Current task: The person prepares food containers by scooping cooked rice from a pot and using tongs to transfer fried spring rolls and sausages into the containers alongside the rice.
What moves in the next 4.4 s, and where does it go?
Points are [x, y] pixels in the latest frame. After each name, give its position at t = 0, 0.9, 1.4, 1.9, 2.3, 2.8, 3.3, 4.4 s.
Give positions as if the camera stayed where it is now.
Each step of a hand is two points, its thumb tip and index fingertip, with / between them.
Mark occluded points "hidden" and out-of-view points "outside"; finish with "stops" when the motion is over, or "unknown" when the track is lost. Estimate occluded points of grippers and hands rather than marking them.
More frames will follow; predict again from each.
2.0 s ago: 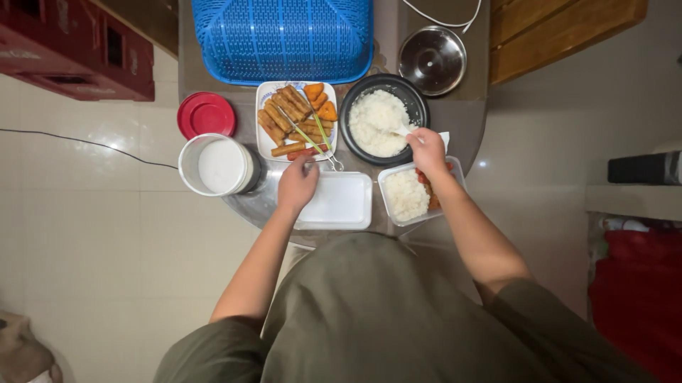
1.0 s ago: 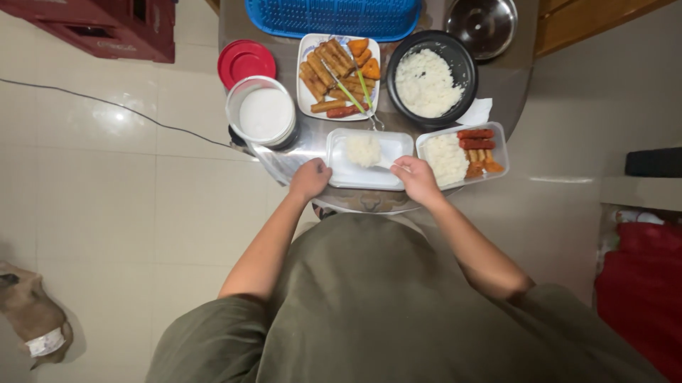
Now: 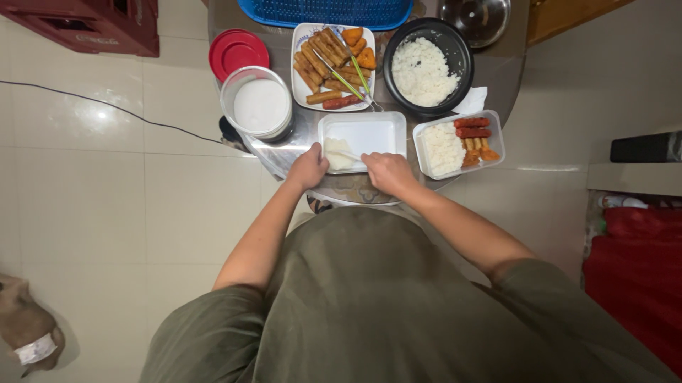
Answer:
white plastic rice paddle: [347, 154] [360, 151] [453, 77] [449, 76] [430, 73] [427, 84] [425, 86] [449, 95]
clear rectangular food container over a white lid: [362, 143] [362, 148] [375, 155] stops
left hand: [324, 159]/[319, 155] [324, 163]/[318, 144] [352, 151]/[336, 121] [395, 107]/[372, 70] [398, 108]/[376, 67] [401, 110]/[379, 69] [400, 111]/[377, 68] [329, 134]/[326, 128]
right hand: [368, 167]/[364, 162] [381, 157]/[377, 154] [465, 93]/[464, 94] [455, 87]/[453, 86] [438, 82]/[435, 82] [438, 80]/[435, 78] [439, 86]/[433, 89] [460, 108]/[453, 106]

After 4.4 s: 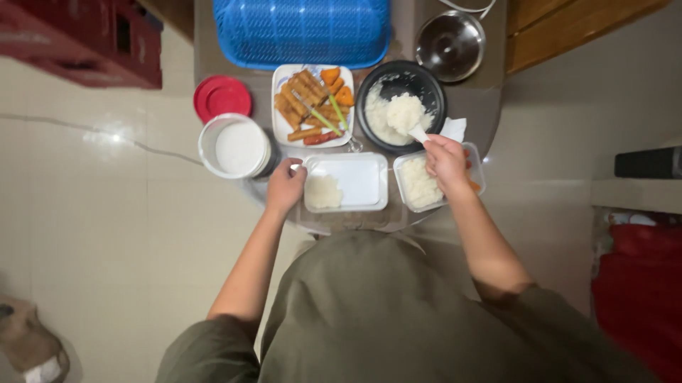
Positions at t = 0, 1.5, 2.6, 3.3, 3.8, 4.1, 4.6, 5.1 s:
white plastic rice paddle: [416, 130] [328, 174] [323, 174] [334, 185] [323, 182] [322, 178] [321, 168] [325, 159]
clear rectangular food container over a white lid: [345, 182] [342, 175] [340, 169] [341, 168] [337, 168] stops
left hand: [303, 169]/[301, 162] [306, 197]/[301, 179] [303, 193]/[310, 183] [305, 194]/[313, 186] [303, 193]/[311, 188] [303, 193]/[308, 188] [303, 194]/[305, 184] [304, 194]/[310, 188]
right hand: [427, 141]/[420, 139] [348, 193]/[342, 182] [338, 185]/[334, 177] [355, 193]/[350, 188] [346, 194]/[339, 186] [342, 190]/[335, 181] [338, 179]/[333, 173] [342, 172]/[337, 163]

